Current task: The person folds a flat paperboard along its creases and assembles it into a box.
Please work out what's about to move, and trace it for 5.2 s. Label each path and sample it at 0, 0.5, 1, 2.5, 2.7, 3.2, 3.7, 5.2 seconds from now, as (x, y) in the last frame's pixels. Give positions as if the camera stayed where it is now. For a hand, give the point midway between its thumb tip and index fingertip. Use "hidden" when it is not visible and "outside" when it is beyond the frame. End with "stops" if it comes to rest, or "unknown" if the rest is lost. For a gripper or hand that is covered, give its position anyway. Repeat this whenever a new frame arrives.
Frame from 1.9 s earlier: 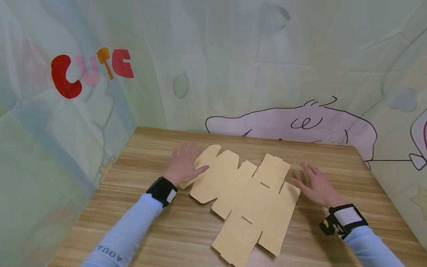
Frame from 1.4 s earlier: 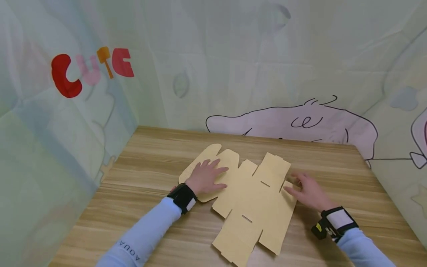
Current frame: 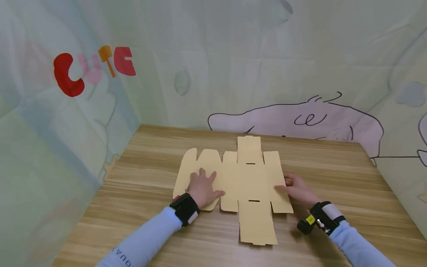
left hand: (224, 182) (223, 184) (230, 164) (248, 144) (252, 143) (259, 144) (260, 150) (254, 155)
right hand: (282, 180) (279, 180) (277, 175) (272, 169) (271, 168) (271, 168) (270, 168) (265, 168)

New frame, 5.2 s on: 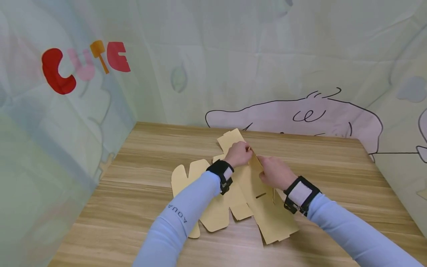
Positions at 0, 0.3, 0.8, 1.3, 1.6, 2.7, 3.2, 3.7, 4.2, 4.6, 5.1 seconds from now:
left hand: (253, 153) (252, 152) (255, 153) (234, 149) (227, 158) (225, 165) (228, 166) (227, 165) (229, 164) (230, 163) (233, 164)
right hand: (264, 166) (264, 166) (264, 165) (265, 165) (265, 165) (264, 164) (264, 165) (263, 162) (261, 158) (259, 157) (259, 155)

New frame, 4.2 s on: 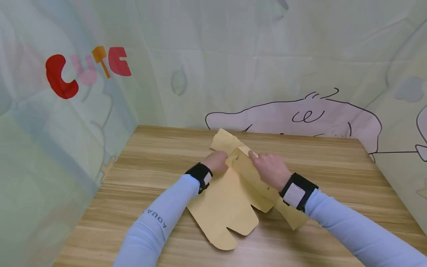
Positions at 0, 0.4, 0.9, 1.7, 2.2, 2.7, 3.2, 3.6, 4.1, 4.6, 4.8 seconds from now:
left hand: (229, 165) (229, 164) (232, 165) (236, 158) (234, 161) (231, 151) (232, 139) (233, 144) (231, 146) (234, 150) (236, 152)

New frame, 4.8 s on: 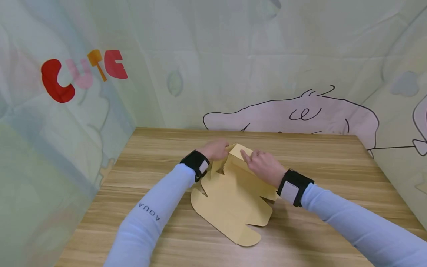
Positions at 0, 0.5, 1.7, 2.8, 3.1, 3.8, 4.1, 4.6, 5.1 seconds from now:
left hand: (233, 152) (236, 158) (229, 156) (242, 161) (243, 161) (242, 155) stops

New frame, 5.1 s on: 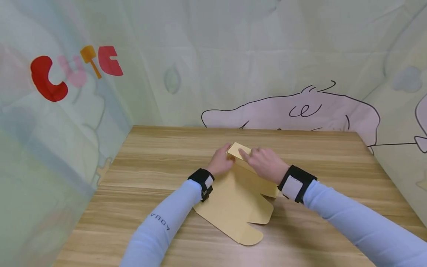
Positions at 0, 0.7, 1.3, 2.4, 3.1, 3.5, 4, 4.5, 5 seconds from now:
left hand: (239, 152) (239, 153) (238, 153) (238, 154) (232, 149) (227, 148) stops
right hand: (252, 155) (250, 156) (249, 157) (253, 154) (252, 149) (269, 139) (272, 143) (269, 144) (268, 147)

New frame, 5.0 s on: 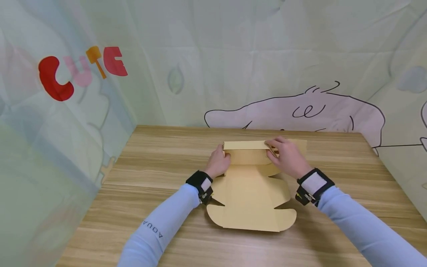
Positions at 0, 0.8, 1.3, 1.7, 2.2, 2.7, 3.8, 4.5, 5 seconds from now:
right hand: (271, 147) (273, 151) (271, 151) (270, 148) (281, 149) (279, 155) (274, 152) stops

